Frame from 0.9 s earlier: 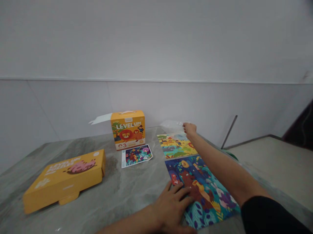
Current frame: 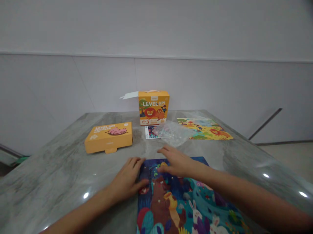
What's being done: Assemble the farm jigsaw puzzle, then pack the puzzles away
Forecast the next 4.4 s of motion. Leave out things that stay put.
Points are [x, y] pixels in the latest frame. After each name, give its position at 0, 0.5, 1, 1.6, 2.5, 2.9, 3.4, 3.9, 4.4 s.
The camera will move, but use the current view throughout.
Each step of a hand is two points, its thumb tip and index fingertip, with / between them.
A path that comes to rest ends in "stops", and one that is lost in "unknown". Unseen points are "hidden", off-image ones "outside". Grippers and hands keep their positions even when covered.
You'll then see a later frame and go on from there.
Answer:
dark blue forest animal jigsaw puzzle: [186, 198] [169, 197] stops
stack of blue puzzle pieces with yellow backs: hidden [142, 165] [134, 150] [143, 158] [153, 151] [153, 156] [153, 157] [138, 153] [120, 165]
left hand: [148, 185]/[149, 166] [145, 169]/[143, 163] [137, 150]/[136, 152] [147, 161]/[147, 157] [157, 153]/[154, 148] [153, 153]/[153, 149] [154, 155]/[152, 150] [140, 144]/[149, 148] [126, 161]/[126, 159]
right hand: [162, 169]/[161, 153] [149, 170]/[152, 164] [146, 152]/[148, 154] [147, 150]/[147, 152] [160, 144]/[155, 139] [163, 171]/[168, 152] [162, 163]/[163, 160] [142, 144]/[141, 140] [143, 175]/[153, 167]

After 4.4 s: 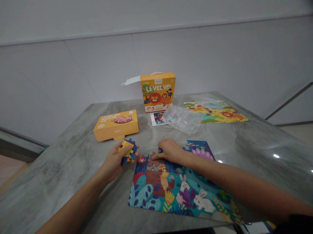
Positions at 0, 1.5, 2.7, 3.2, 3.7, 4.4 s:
dark blue forest animal jigsaw puzzle: [179, 181] [179, 181] [187, 181] [186, 179] [191, 178] [191, 178]
clear plastic bag: [183, 120] [183, 120] [183, 120] [183, 120] [183, 120] [179, 115]
stack of blue puzzle pieces with yellow backs: [128, 151] [142, 157] [116, 150] [154, 190] [175, 138] [223, 134]
left hand: [133, 147]/[133, 145] [142, 167]/[143, 153] [125, 155]/[123, 149] [161, 202]/[161, 179] [175, 129]/[175, 135] [191, 124]/[190, 122]
right hand: [151, 158]/[161, 151] [135, 191]/[148, 170] [166, 141]/[167, 156] [160, 147]/[166, 148] [176, 136]/[176, 138] [214, 126]/[218, 132]

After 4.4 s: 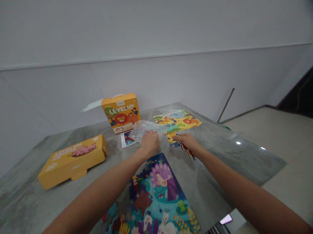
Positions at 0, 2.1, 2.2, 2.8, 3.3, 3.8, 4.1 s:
clear plastic bag: [147, 131] outside outside [61, 217] [64, 214] [63, 220] [53, 230]
stack of blue puzzle pieces with yellow backs: [180, 143] outside outside hidden hidden hidden hidden
left hand: [156, 138]/[156, 137] [28, 223]/[33, 218] [6, 217]/[11, 212] [49, 176]/[60, 177] [40, 191]/[51, 185] [49, 197]/[58, 184] [46, 185]/[61, 179]

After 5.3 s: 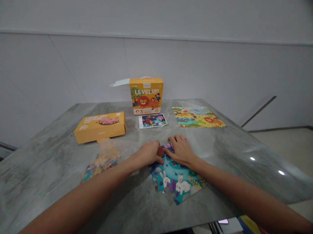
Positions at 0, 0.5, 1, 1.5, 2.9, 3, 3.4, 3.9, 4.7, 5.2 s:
dark blue forest animal jigsaw puzzle: [176, 173] [177, 172] [173, 174] [176, 176] [173, 165] [173, 166] [176, 174] [169, 168] [164, 165] [185, 151]
left hand: [163, 164]/[158, 150] [163, 162]/[162, 148] [165, 175]/[162, 162] [163, 169]/[160, 154] [169, 194]/[168, 171] [169, 192]/[167, 171] [165, 181]/[167, 165] [164, 195]/[162, 174] [150, 182]/[150, 180] [179, 185]/[178, 180]
right hand: [165, 149]/[170, 143] [172, 141]/[179, 145] [168, 153]/[172, 147] [172, 139]/[176, 138] [170, 161]/[180, 162] [169, 161]/[179, 165] [180, 162]/[190, 170] [165, 166]/[175, 163] [155, 148]/[165, 148] [179, 133]/[181, 143]

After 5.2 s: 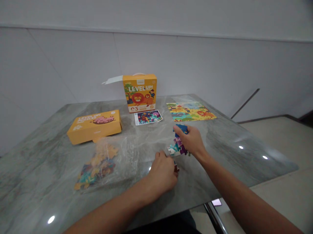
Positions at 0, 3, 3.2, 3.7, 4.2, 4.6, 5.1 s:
yellow safari animal jigsaw puzzle: [191, 112] [191, 112] [191, 112] [191, 112] [191, 112] [194, 119] [178, 150]
clear plastic bag: [102, 164] [45, 153] [49, 146] [48, 153] stops
clear plastic bag: [189, 104] [186, 101] [188, 104] [134, 146] [112, 155] [104, 145] [106, 164]
left hand: [176, 174]/[175, 170] [18, 140]/[22, 141] [56, 138]/[59, 136] [133, 149]/[133, 143] [117, 172]/[115, 150] [119, 155]/[121, 143] [124, 148]/[128, 142]
right hand: [174, 127]/[176, 136] [182, 107]/[186, 102] [181, 104]/[182, 106] [148, 141]/[148, 137] [181, 107]/[183, 104] [180, 121]/[184, 114] [165, 170]/[163, 149]

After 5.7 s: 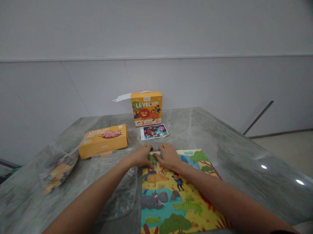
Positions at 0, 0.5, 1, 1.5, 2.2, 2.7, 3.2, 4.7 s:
yellow safari animal jigsaw puzzle: [179, 189] [179, 189] [179, 189] [179, 189] [179, 189] [179, 189] [173, 190] [184, 181]
stack of green and yellow puzzle pieces: [152, 159] [150, 160] hidden hidden [161, 164] [152, 156] [147, 157] [165, 158]
left hand: [153, 169]/[152, 152] [150, 171]/[152, 161] [162, 191]/[156, 167] [162, 189]/[157, 167] [159, 173]/[163, 165] [153, 165]/[157, 160] [156, 162]/[156, 154] [168, 164]/[172, 156]
right hand: [155, 154]/[159, 152] [160, 146]/[164, 151] [172, 134]/[171, 142] [174, 157]/[176, 153] [179, 131]/[182, 142] [155, 171]/[161, 163] [158, 165]/[163, 167] [181, 139]/[183, 150]

